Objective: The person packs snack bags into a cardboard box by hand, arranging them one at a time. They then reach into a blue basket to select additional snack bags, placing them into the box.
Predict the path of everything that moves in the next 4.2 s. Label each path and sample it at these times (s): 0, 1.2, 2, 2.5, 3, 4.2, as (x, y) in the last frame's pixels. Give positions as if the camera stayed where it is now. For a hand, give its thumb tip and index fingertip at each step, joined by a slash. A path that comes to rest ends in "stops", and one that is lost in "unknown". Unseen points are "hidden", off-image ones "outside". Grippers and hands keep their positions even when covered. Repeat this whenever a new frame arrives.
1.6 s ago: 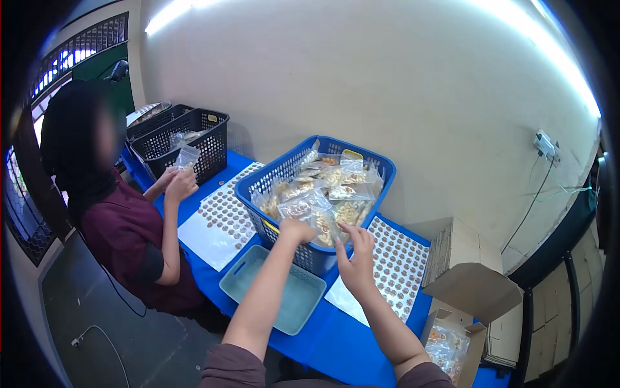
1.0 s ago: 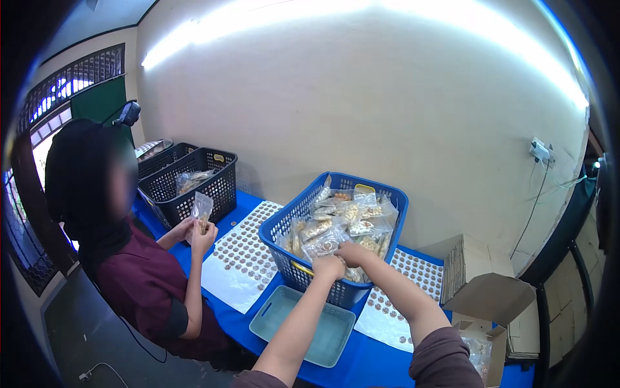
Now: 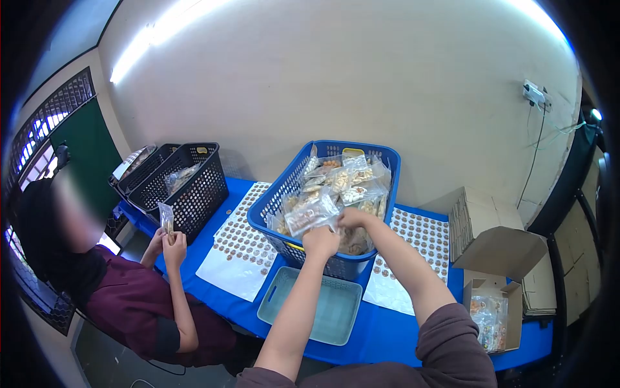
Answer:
clear bag of orange snack balls: hidden (335, 188) (336, 190) (343, 184) (469, 251) (506, 319)
left hand: (332, 235)/(329, 235) (338, 227)/(312, 206) (339, 219)/(325, 223) (334, 229)/(316, 211) (351, 262)/(348, 254) (495, 333)/(492, 327)
right hand: (334, 233)/(337, 229) (371, 187)/(370, 189) (342, 188)/(335, 200) (350, 191)/(349, 187) (475, 264)/(475, 251) (505, 319)/(504, 310)

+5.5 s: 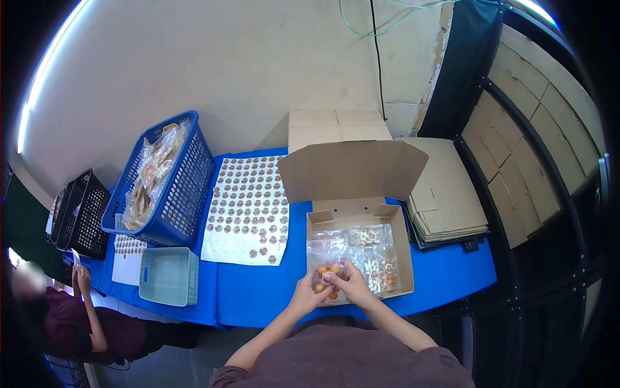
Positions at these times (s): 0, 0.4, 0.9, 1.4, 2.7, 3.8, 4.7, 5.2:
clear bag of orange snack balls: (326, 275) (329, 277) (339, 279) (336, 281) (325, 272) (325, 274) (386, 251) (374, 275)
left hand: (334, 287)/(328, 269) (324, 275)/(328, 270) (335, 284)/(336, 276) (321, 273)/(329, 269) (289, 269)/(296, 257) (332, 286)/(331, 274) (325, 300)/(322, 275) (323, 296)/(330, 285)
right hand: (330, 273)/(328, 262) (335, 276)/(332, 265) (349, 269)/(345, 264) (349, 268)/(343, 262) (345, 250)/(328, 247) (341, 255)/(325, 247) (394, 231)/(393, 229) (371, 257)/(371, 258)

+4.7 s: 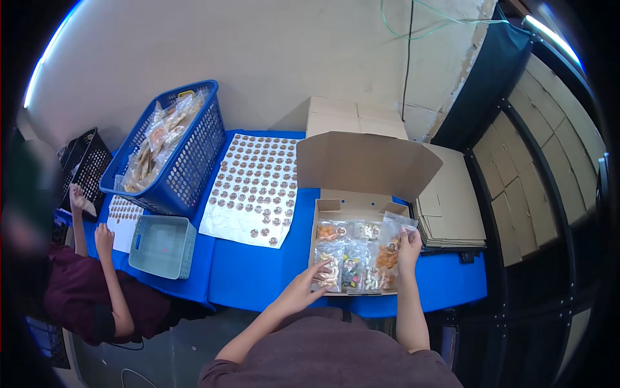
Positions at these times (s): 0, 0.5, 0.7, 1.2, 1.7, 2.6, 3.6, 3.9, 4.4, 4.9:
clear bag of orange snack balls: (391, 247) (373, 272) (373, 273) (373, 276) (372, 277) (368, 272) stops
clear labelled bag of orange crackers: (158, 136) (158, 136) (158, 136) (158, 136) (158, 136) (158, 136) (158, 136) (158, 136) (158, 136) (177, 107)
left hand: (329, 288)/(330, 262) (327, 284)/(335, 274) (309, 273)/(317, 265) (306, 280)/(310, 270) (311, 280)/(314, 272) (294, 276)/(298, 267) (98, 211)/(99, 205) (102, 170)/(105, 166) (117, 179)/(121, 179) (115, 177)/(119, 177)
right hand: (402, 229)/(401, 228) (373, 253)/(372, 253) (366, 254)/(389, 241) (361, 264)/(362, 264) (372, 265)/(377, 266) (386, 264)/(387, 258) (209, 197)/(217, 171) (148, 201)/(145, 187) (140, 169)/(135, 161) (149, 130)/(151, 109)

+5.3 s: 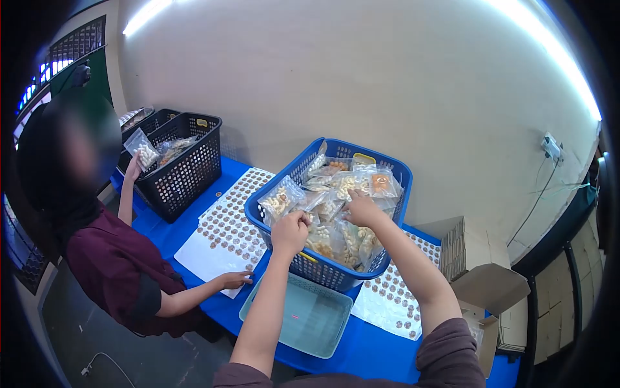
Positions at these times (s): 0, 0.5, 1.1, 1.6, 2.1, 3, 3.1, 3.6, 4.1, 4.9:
clear bag of brown snacks: hidden hidden (362, 149) (422, 256) (484, 316) (478, 347) (484, 350) (489, 357) (479, 357) (485, 357)
left hand: (301, 224)/(305, 225) (300, 223)/(304, 224) (300, 222)/(305, 221) (302, 221)/(304, 223) (380, 320)/(377, 292) (475, 345)/(473, 346) (482, 348)/(480, 349) (486, 362)/(487, 353) (478, 348)/(476, 342) (483, 351)/(482, 349)
right hand: (345, 220)/(344, 211) (321, 222)/(323, 204) (375, 164)/(376, 158) (446, 269)/(449, 256) (509, 312)/(508, 309) (483, 348)/(478, 344) (489, 350)/(485, 346) (495, 351)/(491, 349) (483, 351)/(474, 352) (491, 348)/(486, 346)

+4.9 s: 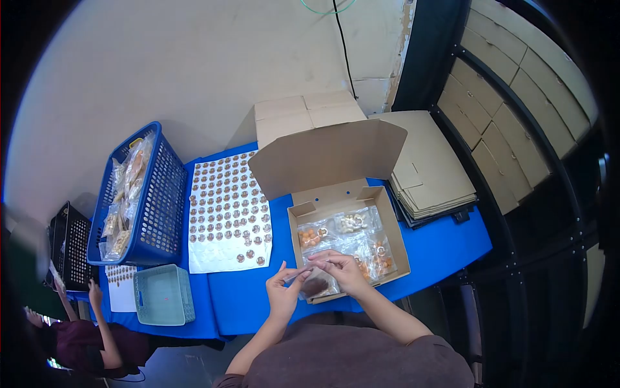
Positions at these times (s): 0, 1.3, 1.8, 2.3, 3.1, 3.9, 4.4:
clear bag of brown snacks: (317, 279) (317, 287) (317, 267) (297, 271) (299, 289) (340, 228) (340, 232)
left hand: (304, 273)/(308, 269) (309, 277)/(317, 265) (316, 269)/(319, 261) (293, 263)/(298, 260) (279, 265)/(287, 255) (217, 271)/(235, 263) (190, 289)/(194, 280)
right hand: (319, 264)/(312, 263) (329, 267)/(319, 269) (324, 269)/(322, 256) (304, 266)/(302, 261) (316, 257)/(309, 260) (376, 224)/(394, 214) (343, 237)/(343, 224)

